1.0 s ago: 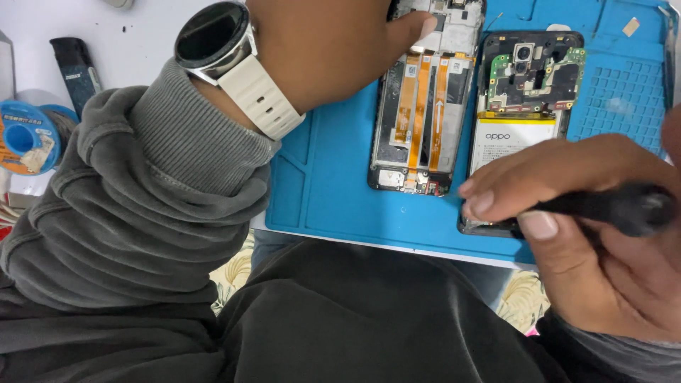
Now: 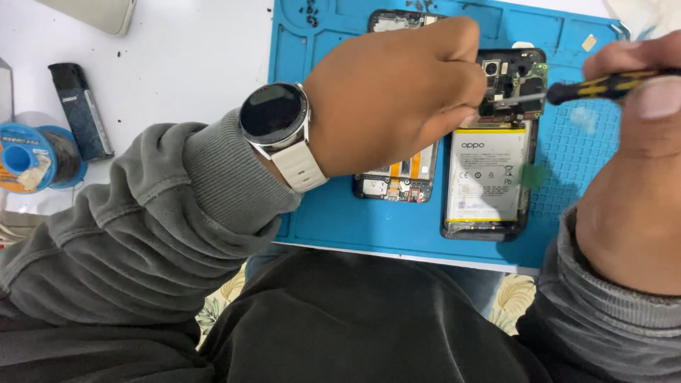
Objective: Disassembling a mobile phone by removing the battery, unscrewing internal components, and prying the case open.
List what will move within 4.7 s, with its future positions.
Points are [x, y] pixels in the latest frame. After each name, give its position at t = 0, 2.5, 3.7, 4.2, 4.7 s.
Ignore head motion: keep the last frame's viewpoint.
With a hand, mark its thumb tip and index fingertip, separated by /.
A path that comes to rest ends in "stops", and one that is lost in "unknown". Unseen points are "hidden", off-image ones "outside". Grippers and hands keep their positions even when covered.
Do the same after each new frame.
black and yellow screwdriver: [596, 89] [433, 241] [460, 231] [516, 210] hidden
left hand: [471, 107]/[458, 102] [406, 26]/[367, 46] [407, 30]/[372, 41] [405, 31]/[374, 39] [407, 24]/[364, 40]
right hand: [654, 81]/[628, 59] [426, 263]/[418, 251] [454, 242]/[447, 221] [488, 211]/[457, 193] [382, 209]/[347, 206]

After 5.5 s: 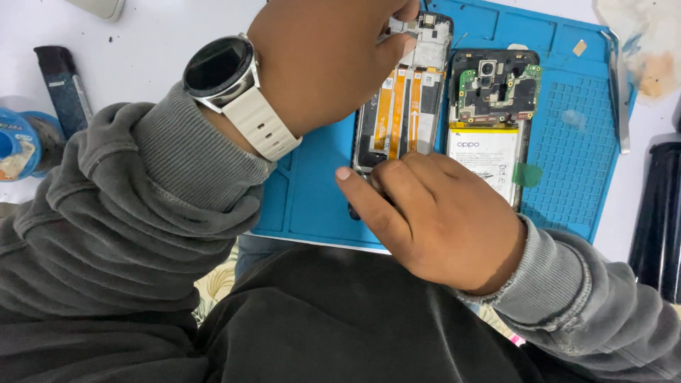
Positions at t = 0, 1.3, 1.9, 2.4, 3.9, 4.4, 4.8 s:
black and yellow screwdriver: hidden [491, 95] [439, 193] [437, 179] [421, 208] [418, 190] [538, 139]
long orange flex cable: [397, 115] [397, 115] [397, 115] [397, 115] [421, 123] [442, 129] [461, 127]
left hand: [404, 27]/[390, 23] [411, 29]/[394, 17] [405, 19]/[386, 8] [407, 18]/[390, 9] [454, 71]/[431, 86] [383, 83]/[401, 79] [365, 105]/[375, 109]
right hand: [370, 189]/[341, 175] [504, 110]/[502, 46] [445, 210]/[429, 171] [442, 199]/[437, 169] [435, 194]/[388, 180] [430, 178]/[394, 171] [518, 159]/[487, 107]

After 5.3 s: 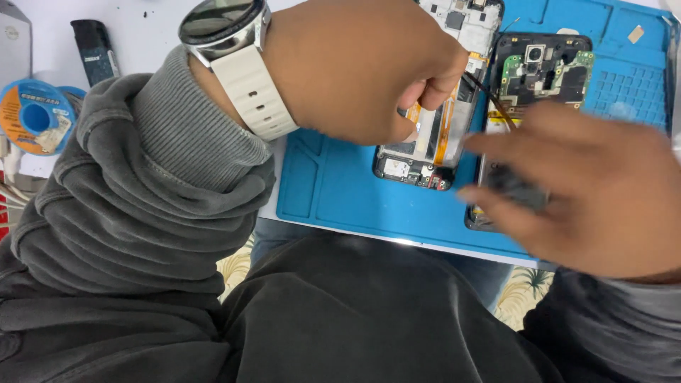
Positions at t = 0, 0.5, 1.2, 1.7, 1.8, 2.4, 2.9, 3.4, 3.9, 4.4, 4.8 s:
black and yellow screwdriver: [516, 186] [470, 193] [673, 119] [561, 127] [625, 120] [641, 101] [658, 76] [549, 119] outside outside outside
long orange flex cable: [492, 99] [481, 99] [479, 107] [510, 88] [567, 71] [571, 77] [586, 64] [587, 48] [575, 82] stops
black speaker bracket with silver plate: [410, 171] [411, 173] [540, 125] [515, 182] [554, 182] [550, 160] [546, 116] [545, 106] [544, 97] stops
left hand: [395, 111]/[406, 101] [400, 114]/[408, 100] [440, 80]/[452, 60] [486, 75]/[512, 41] [492, 72]/outside [486, 20]/outside [489, 13]/[433, 14] [484, 0]/[425, 5] outside [452, 22]/[446, 19] [468, 44]/[449, 32]
right hand: [477, 199]/[475, 135] [462, 203]/[456, 176] [596, 123]/[600, 109] [519, 127]/[515, 121] [554, 111]/[563, 108] [582, 109]/[598, 75] [593, 70]/[628, 41] [500, 126]/[517, 97] [655, 39]/[624, 44] outside outside/[672, 26]

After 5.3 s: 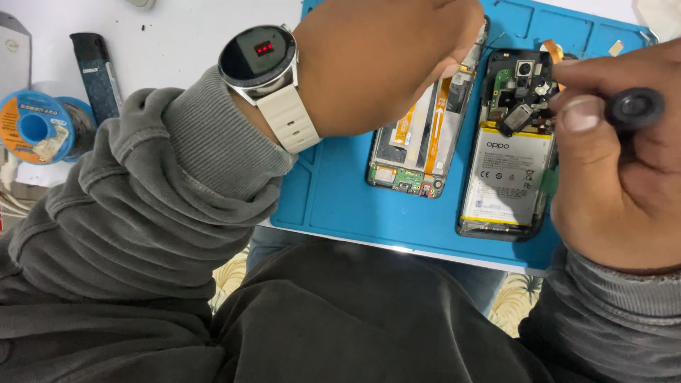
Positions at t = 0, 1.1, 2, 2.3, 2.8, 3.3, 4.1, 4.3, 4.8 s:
black and yellow screwdriver: [634, 111] [458, 213] [440, 206] [440, 209] [432, 210] [511, 176] [620, 136] [592, 124] [605, 137]
orange flex cable with white arrow: [437, 124] [437, 124] [437, 124] [437, 124] [437, 124] [444, 127] [536, 165] [542, 167] [525, 164]
left hand: [436, 46]/[426, 62] [454, 49]/[437, 48] [456, 58]/[426, 62] [452, 55]/[424, 57] [452, 54]/[421, 60] [453, 50]/[430, 59] [484, 50]/[456, 63] [474, 49]/[436, 65] [401, 118]/[367, 123]
right hand: [579, 104]/[568, 67] [447, 191]/[438, 170] [439, 175]/[442, 175] [438, 178]/[436, 171] [430, 173]/[446, 192] [503, 170]/[503, 138] [540, 131]/[544, 127] [544, 131]/[548, 118] [549, 126]/[554, 109]

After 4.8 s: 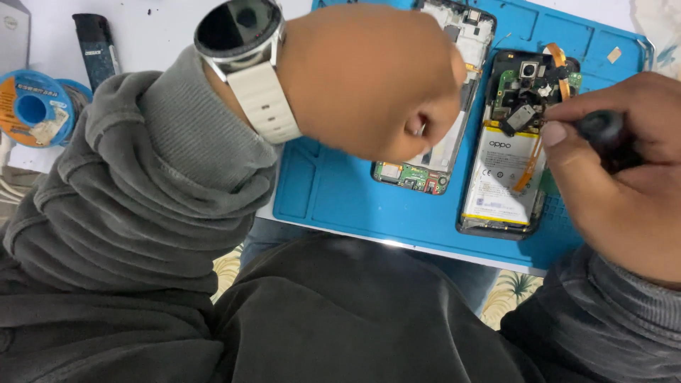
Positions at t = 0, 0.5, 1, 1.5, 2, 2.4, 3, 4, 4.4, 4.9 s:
black and yellow screwdriver: [609, 136] [624, 128] [607, 127] [592, 137] [565, 149] [454, 199] [453, 199] [449, 207] [457, 209] [467, 211]
left hand: [412, 112]/[381, 115] [384, 142]/[393, 155] [381, 164]/[384, 187] [375, 151]/[384, 182] [364, 155]/[378, 170] [346, 96]/[357, 126] [387, 141]/[375, 146] [387, 180]/[368, 160] [391, 185]/[390, 161] [381, 175]/[400, 163]
right hand: [555, 124]/[559, 108] [567, 112]/[571, 99] [557, 113]/[564, 98] [539, 126]/[549, 102] [511, 150]/[517, 118] [447, 202]/[441, 169] [450, 209]/[442, 166] [444, 217]/[457, 171] [448, 223]/[451, 165] [454, 230]/[456, 171]

